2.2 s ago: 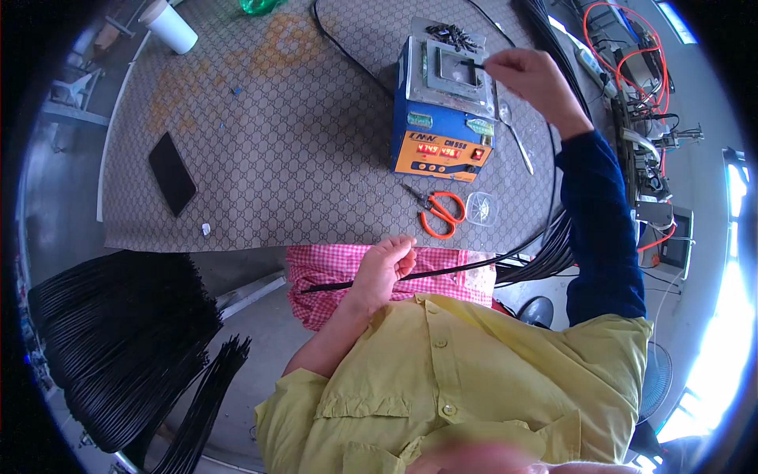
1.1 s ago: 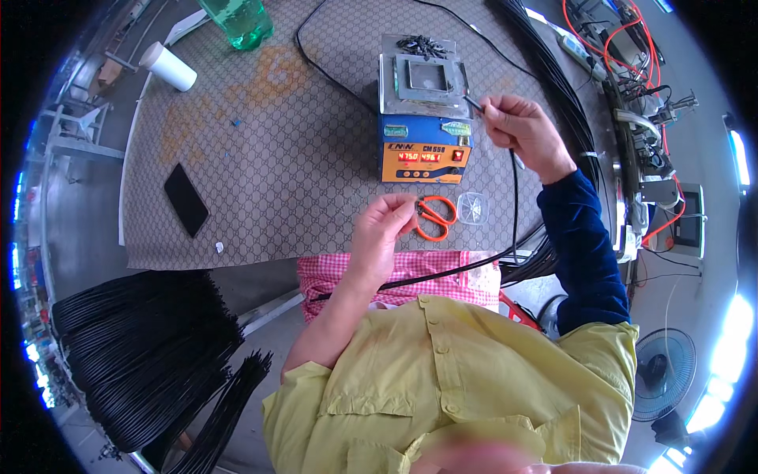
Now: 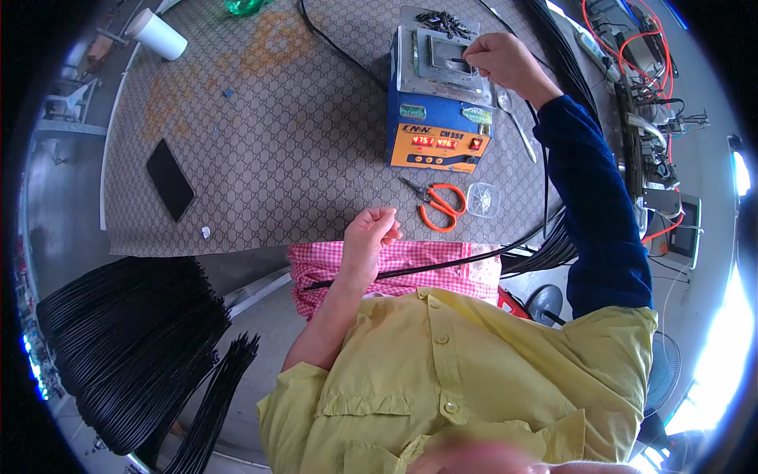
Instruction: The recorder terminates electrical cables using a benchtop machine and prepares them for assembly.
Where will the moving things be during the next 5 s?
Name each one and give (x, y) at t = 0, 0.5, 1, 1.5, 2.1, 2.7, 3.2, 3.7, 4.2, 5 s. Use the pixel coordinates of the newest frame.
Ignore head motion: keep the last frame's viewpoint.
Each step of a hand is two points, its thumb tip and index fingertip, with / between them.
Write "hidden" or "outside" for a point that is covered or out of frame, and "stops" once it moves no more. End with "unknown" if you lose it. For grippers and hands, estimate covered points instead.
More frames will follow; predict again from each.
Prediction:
black cable: (546, 178) (543, 173) (511, 236) (501, 252) (490, 256) (486, 258) (484, 259) (488, 255) (524, 226) (518, 187)
right hand: (468, 55)/(467, 57) (495, 78)/(486, 81) (517, 167)/(508, 161) (504, 193)/(489, 190) (492, 200)/(479, 198) (487, 206)/(477, 201) (484, 210)/(475, 204) (481, 216)/(481, 206) (510, 132)/(516, 123) (479, 71)/(477, 67)

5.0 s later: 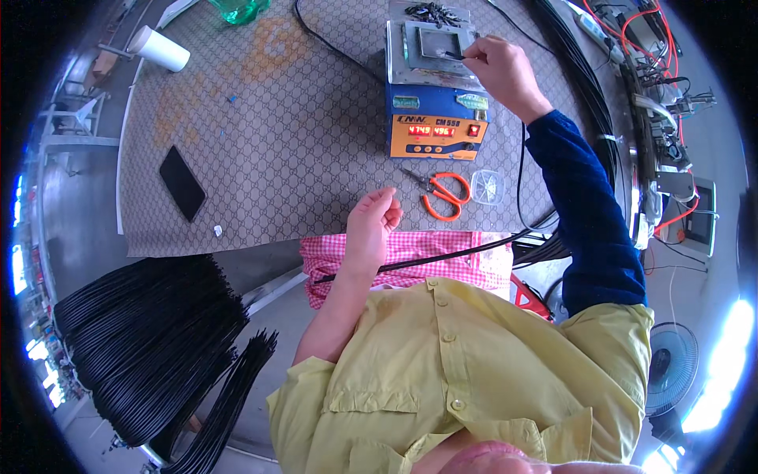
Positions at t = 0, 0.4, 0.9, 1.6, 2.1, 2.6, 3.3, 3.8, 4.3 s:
black cable: (521, 172) (522, 168) (523, 171) (515, 180) (493, 228) (499, 242) (499, 261) (520, 276) (557, 284)
black cable: (448, 256) (448, 256) (448, 256) (448, 256) (448, 256) (448, 256) (448, 256) (448, 256) (452, 237)
left hand: (387, 193)/(390, 193) (387, 193)/(390, 192) (386, 193)/(389, 193) (398, 178)/(406, 173) (431, 150)/(457, 157) (446, 174)/(459, 179) (462, 196)/(480, 197) (449, 245)/(451, 247) (386, 241)/(396, 249)
right hand: (471, 57)/(470, 54) (472, 53)/(472, 50) (467, 48)/(468, 50) (485, 99)/(480, 90) (481, 174)/(481, 162) (481, 199)/(488, 190) (501, 213)/(496, 204) (532, 219)/(527, 213) (582, 230)/(573, 228)

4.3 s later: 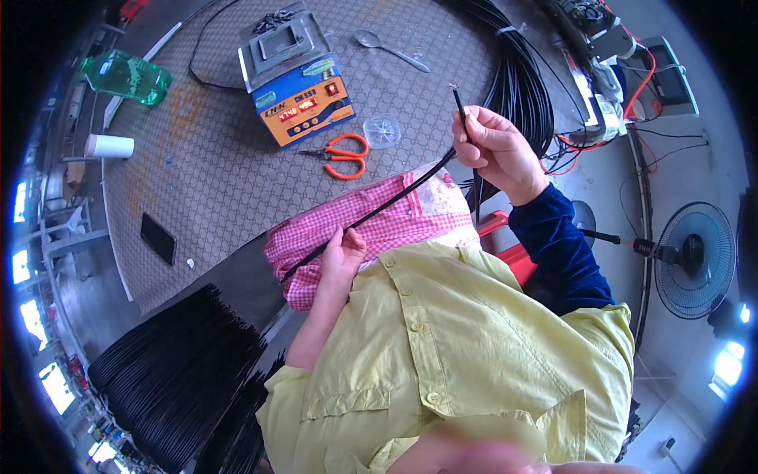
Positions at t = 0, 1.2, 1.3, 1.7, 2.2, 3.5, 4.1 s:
black cable: (397, 198) (399, 212) (394, 218) (400, 216) (403, 220) (383, 224) (386, 219)
left hand: (337, 225)/(346, 229) (360, 206)/(360, 197) (335, 199)/(340, 187) (316, 197)/(329, 184) (313, 180)/(321, 171) (307, 172)/(324, 171) (315, 181)/(321, 174)
right hand: (472, 117)/(459, 120) (353, 176)/(354, 176) (352, 182)/(353, 178) (355, 195)/(361, 186) (360, 187)/(363, 185) (352, 171)/(348, 183) (353, 173)/(354, 173)

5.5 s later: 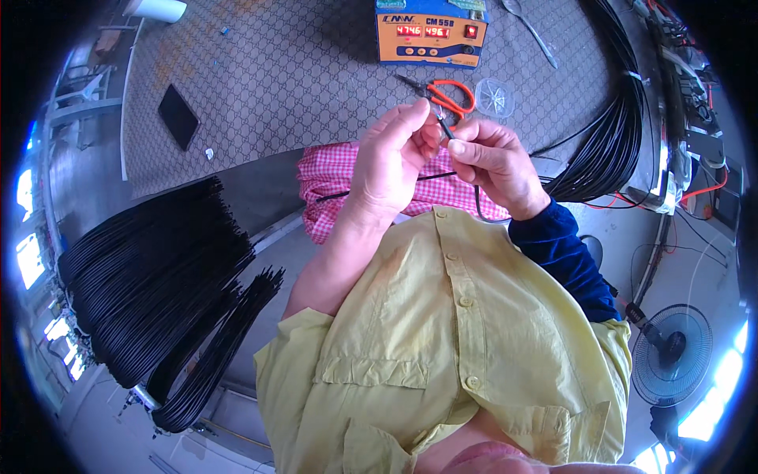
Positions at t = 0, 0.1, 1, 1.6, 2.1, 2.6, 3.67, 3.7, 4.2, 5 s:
black cable: (477, 199) (478, 199) (479, 197) (476, 199) (486, 192) (506, 189) (501, 200) (501, 200) (533, 194) (564, 183)
left hand: (412, 103)/(427, 117) (411, 103)/(424, 118) (405, 106)/(424, 117) (407, 104)/(427, 118) (414, 108)/(433, 115) (422, 108)/(442, 110) (435, 105)/(451, 115) (436, 105)/(452, 116) (433, 106)/(448, 114) (422, 136)/(433, 139)
right hand: (456, 143)/(459, 145) (455, 144)/(459, 146) (450, 146)/(453, 143) (460, 134)/(456, 141) (466, 136)/(465, 135) (489, 134)/(490, 125) (490, 128)/(481, 149) (490, 128)/(480, 149) (513, 115)/(503, 118) (529, 100)/(529, 102)

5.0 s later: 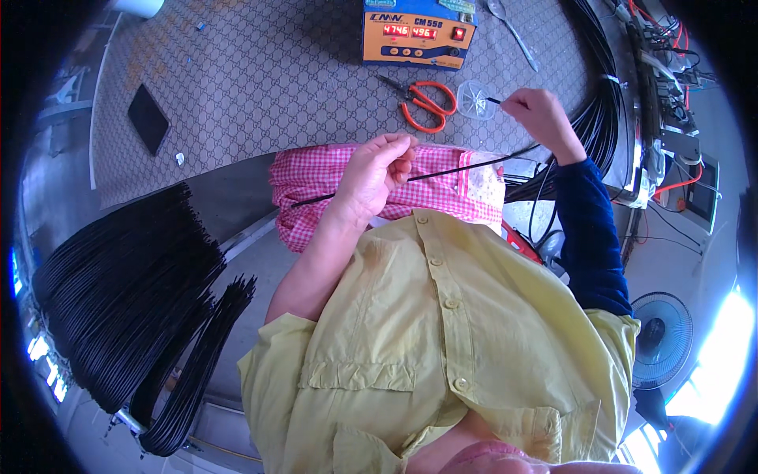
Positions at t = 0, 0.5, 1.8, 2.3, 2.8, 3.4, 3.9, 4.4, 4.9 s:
black cable: (542, 184) (532, 199) (528, 94) (529, 93) (530, 90) (538, 85) stops
left hand: (402, 139)/(413, 141) (397, 142)/(406, 144) (381, 132)/(390, 136) stops
right hand: (509, 103)/(508, 104) (504, 106)/(505, 105) outside outside outside outside outside outside outside

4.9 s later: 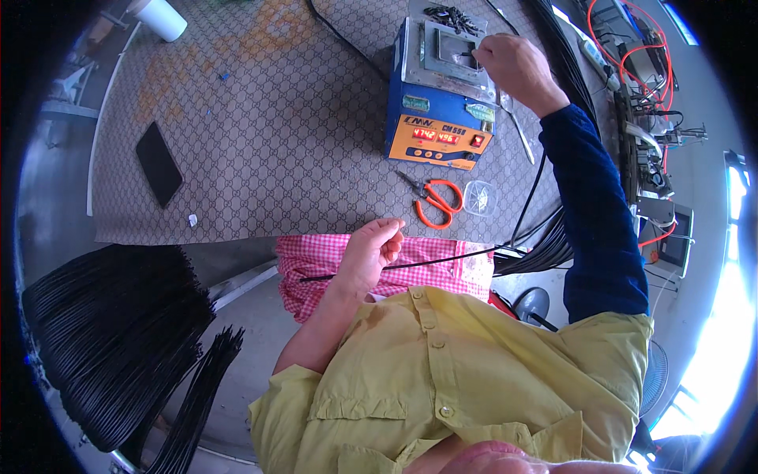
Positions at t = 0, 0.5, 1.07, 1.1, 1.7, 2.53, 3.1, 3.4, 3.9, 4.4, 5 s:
black cable: (534, 185) (548, 178) (558, 177) (558, 171) (499, 243) (480, 257) (474, 255) (478, 255) (480, 254) (507, 216) (507, 188)
left hand: (392, 223)/(401, 226) (392, 222)/(402, 225) (399, 228)/(407, 231) (399, 228)/(408, 230) (438, 155)/(458, 156) (437, 166)/(455, 170) (439, 175)/(457, 181) (436, 174)/(454, 183) (431, 170)/(446, 177) (416, 177)/(428, 178) (391, 190)/(401, 190)
right hand: (480, 50)/(489, 53) (477, 41)/(487, 45) (492, 44)/(495, 48) (495, 49)/(495, 56) (495, 154)/(485, 171) (482, 181)/(472, 183) (475, 197)/(473, 193) (470, 198)/(472, 194) (463, 196)/(472, 193) (501, 106)/(505, 103) (477, 57)/(479, 57)

